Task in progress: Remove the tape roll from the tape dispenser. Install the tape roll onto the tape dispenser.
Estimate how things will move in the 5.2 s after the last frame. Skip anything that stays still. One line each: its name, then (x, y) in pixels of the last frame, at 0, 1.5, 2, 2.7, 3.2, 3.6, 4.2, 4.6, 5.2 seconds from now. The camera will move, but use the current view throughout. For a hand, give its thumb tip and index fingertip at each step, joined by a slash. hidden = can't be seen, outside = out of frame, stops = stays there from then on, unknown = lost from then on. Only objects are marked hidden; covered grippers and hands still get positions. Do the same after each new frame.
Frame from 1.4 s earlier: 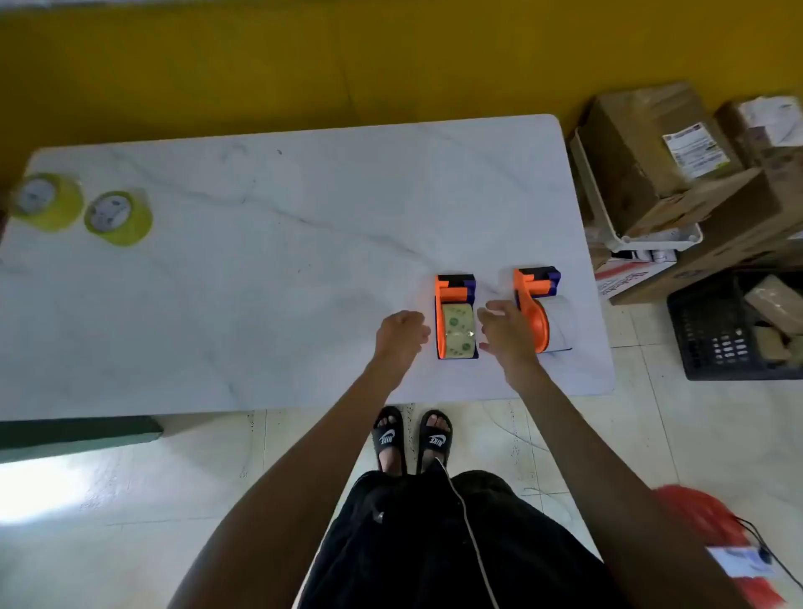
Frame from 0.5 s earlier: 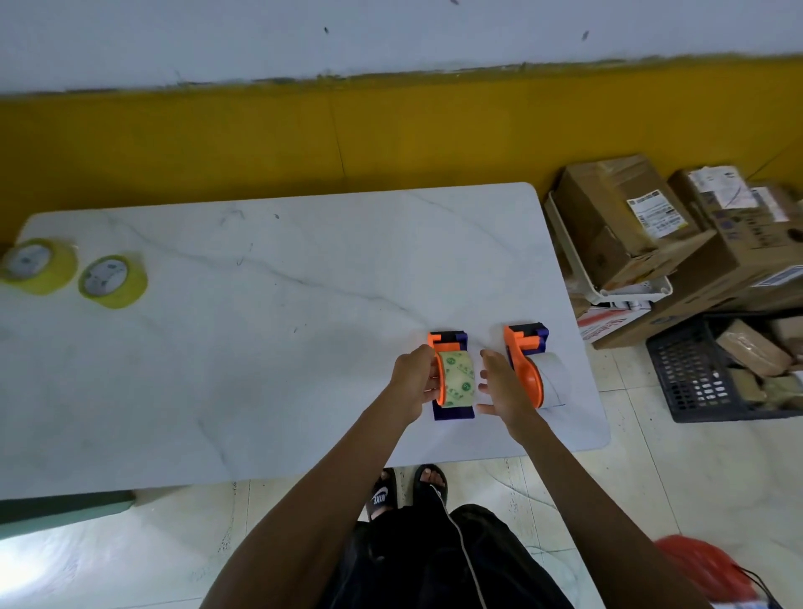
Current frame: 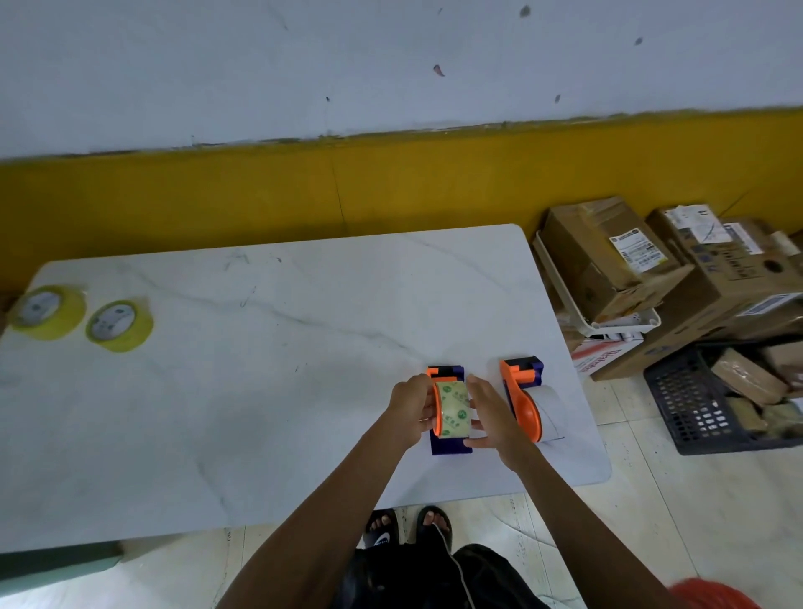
green-patterned used tape roll: (453, 409) (457, 361) (315, 351) (133, 376) (144, 334) (150, 312) (172, 303) (179, 308) (181, 319)
left hand: (431, 389)/(444, 392) (388, 366)/(391, 364) (293, 340)/(307, 341) (86, 362)/(126, 360) (116, 317)/(140, 323) (133, 308)/(142, 315) (169, 323)/(177, 327) (180, 331)/(186, 328) (124, 330)/(125, 320)
right hand: (466, 379)/(465, 383) (466, 344)/(463, 331) (318, 327)/(320, 313) (128, 352)/(141, 339) (142, 311)/(151, 305) (151, 292)/(160, 290) (192, 292)/(189, 295) (197, 292)/(187, 298) (201, 296)/(208, 312)

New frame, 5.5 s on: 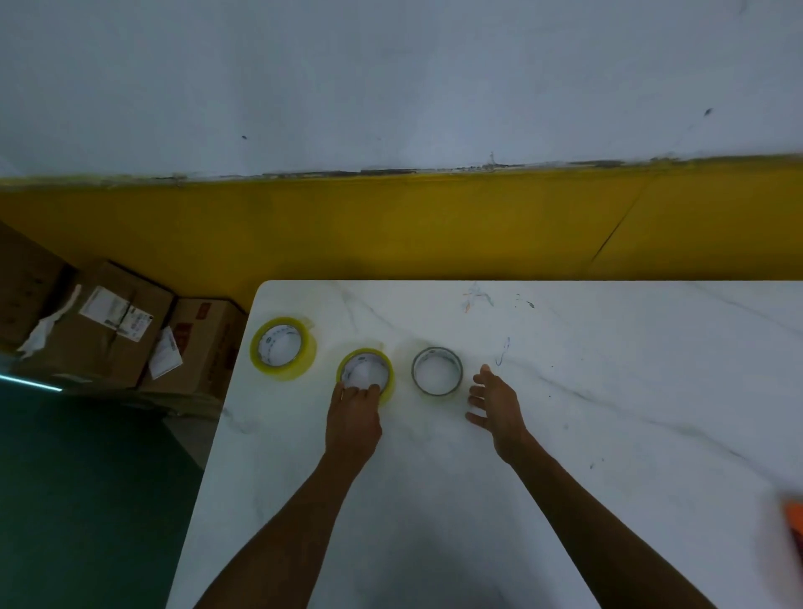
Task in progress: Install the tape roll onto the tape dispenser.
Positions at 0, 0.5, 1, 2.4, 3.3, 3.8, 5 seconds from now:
yellow tape roll: (365, 374) (388, 344) (438, 342) outside outside outside outside
orange and blue tape dispenser: (795, 525) (795, 525) (795, 525) (795, 525) (795, 525) (794, 549) outside
left hand: (362, 429)/(370, 407) (380, 366)/(382, 364) (432, 363)/(437, 362) outside outside outside outside
right hand: (483, 368)/(471, 380) (440, 341)/(433, 340) (447, 348)/(432, 366) outside outside outside outside

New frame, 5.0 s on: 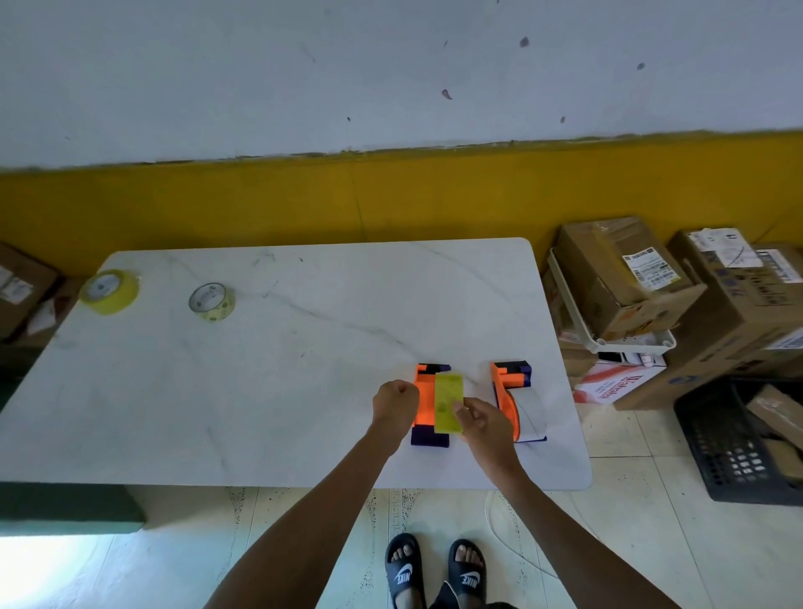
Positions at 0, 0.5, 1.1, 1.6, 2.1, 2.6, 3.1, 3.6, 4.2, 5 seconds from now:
yellow tape roll: (448, 402) (426, 404) (426, 411) (427, 410) (427, 412) (429, 407) (417, 399) (413, 408) (406, 405) (383, 404)
orange and blue tape dispenser: (428, 403) (427, 396) (428, 399) (429, 401) (430, 402) (434, 402) (428, 396) (425, 402) (420, 401) (406, 394)
left hand: (406, 399)/(409, 400) (418, 395)/(420, 397) (422, 410)/(419, 426) (420, 407)/(417, 424) (417, 407)/(412, 426) (422, 398)/(414, 423) (437, 405)/(406, 414) (434, 421)/(400, 410) (417, 416)/(390, 403) (401, 407)/(371, 418)
right hand: (456, 403)/(458, 422) (434, 405)/(443, 434) (454, 394)/(446, 413) (433, 380)/(441, 378) (430, 372)/(448, 378) (432, 385)/(443, 387) (439, 378)/(444, 378) (457, 363)/(455, 362) (473, 370)/(473, 370) (443, 390)/(441, 390)

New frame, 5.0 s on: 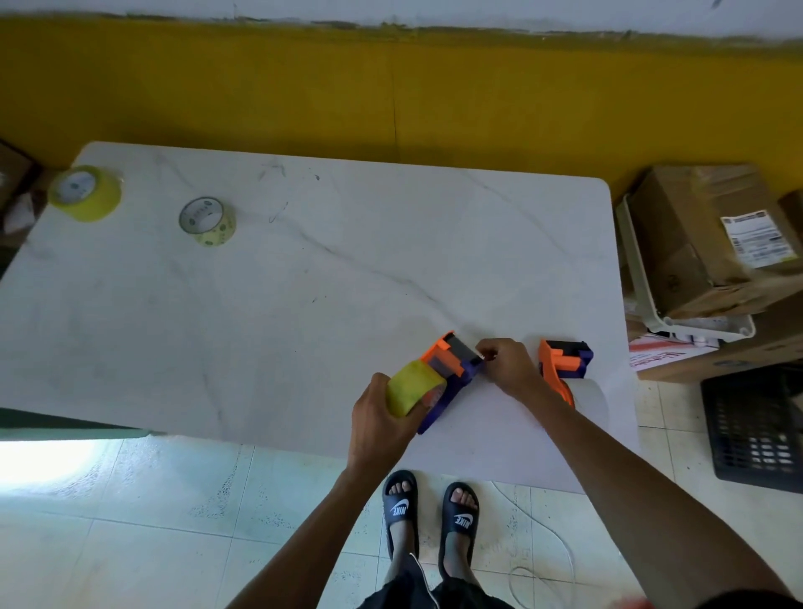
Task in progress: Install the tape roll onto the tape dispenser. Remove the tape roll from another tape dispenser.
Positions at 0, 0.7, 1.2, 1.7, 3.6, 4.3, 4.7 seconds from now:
white used tape roll: (587, 402) (587, 402) (587, 402) (587, 402) (578, 411) (582, 397) (636, 412)
yellow tape roll: (413, 388) (431, 381) (430, 384) (434, 382) (434, 401) stops
orange and blue tape dispenser: (561, 372) (561, 372) (561, 372) (561, 372) (571, 394) (571, 392) (574, 399)
left hand: (435, 394)/(395, 399) (442, 388)/(411, 391) (445, 385)/(411, 396) (454, 381)/(415, 389) (566, 407)/(576, 413) (587, 383)/(578, 382) (584, 395)/(584, 397)
right hand: (480, 367)/(480, 369) (501, 353)/(496, 336) (471, 319)/(466, 343) (454, 313)/(488, 324) (611, 423)/(603, 421) (614, 407)/(612, 403) (675, 427)/(667, 411)

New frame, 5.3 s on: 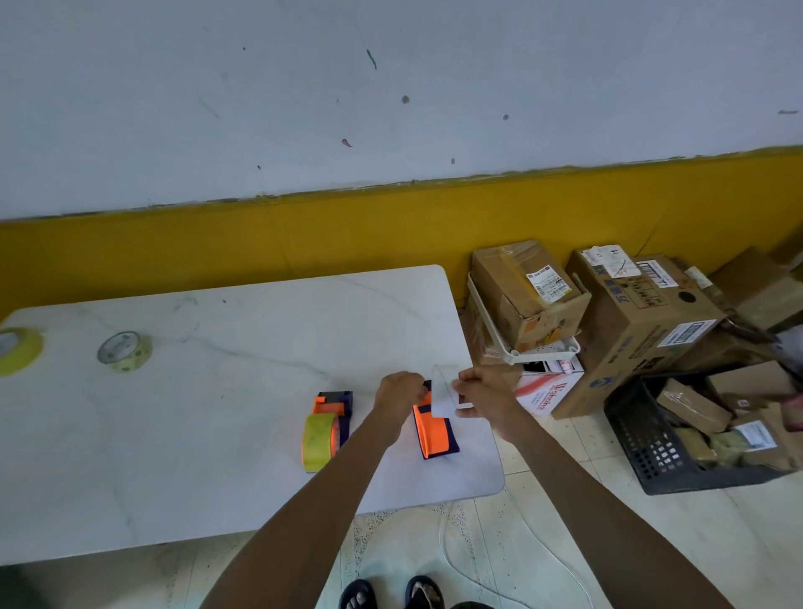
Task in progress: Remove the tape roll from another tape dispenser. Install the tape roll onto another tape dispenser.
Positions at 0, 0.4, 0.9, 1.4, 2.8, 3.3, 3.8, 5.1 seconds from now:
white used tape roll: (444, 390) (377, 376) (173, 406) (27, 448) (24, 362) (60, 353) stops
yellow tape roll: (16, 350) (16, 350) (16, 350) (16, 350) (16, 350) (16, 350) (16, 350) (0, 340)
left hand: (421, 383)/(428, 382) (364, 378)/(369, 371) (142, 411)/(151, 397) outside outside (38, 369)/(48, 367) (24, 347)/(32, 341) outside
right hand: (453, 385)/(454, 383) (384, 373)/(386, 373) (170, 398)/(167, 406) (10, 439)/(9, 446) (9, 354)/(14, 355) (59, 341)/(64, 343) (61, 342)/(58, 344) outside

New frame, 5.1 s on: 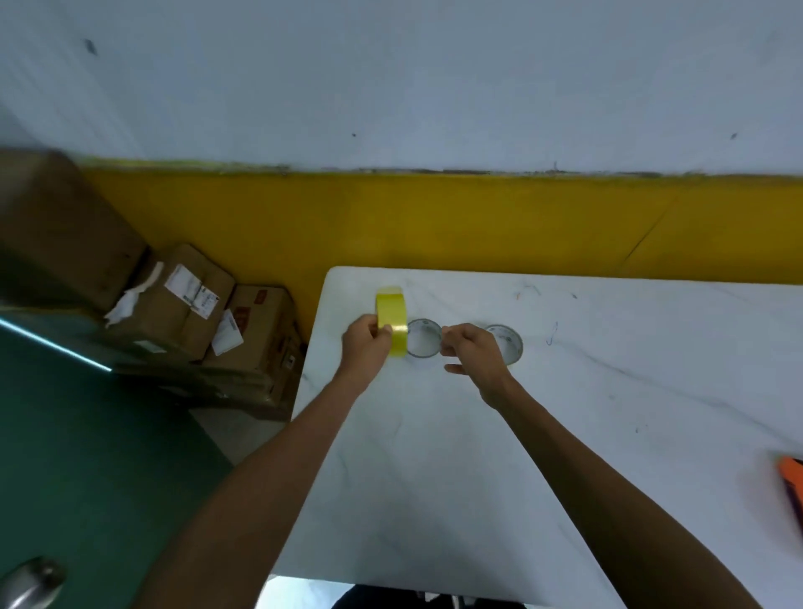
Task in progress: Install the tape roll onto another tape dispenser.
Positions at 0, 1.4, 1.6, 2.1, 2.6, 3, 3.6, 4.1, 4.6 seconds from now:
yellow tape roll: (391, 321) (633, 459) (665, 495) outside outside outside outside outside outside
left hand: (387, 328)/(387, 334) (684, 510)/(668, 496) (731, 561)/(711, 544) outside outside outside outside outside outside
right hand: (447, 333)/(439, 340) (685, 477)/(678, 468) (730, 523)/(714, 506) outside outside outside outside outside outside

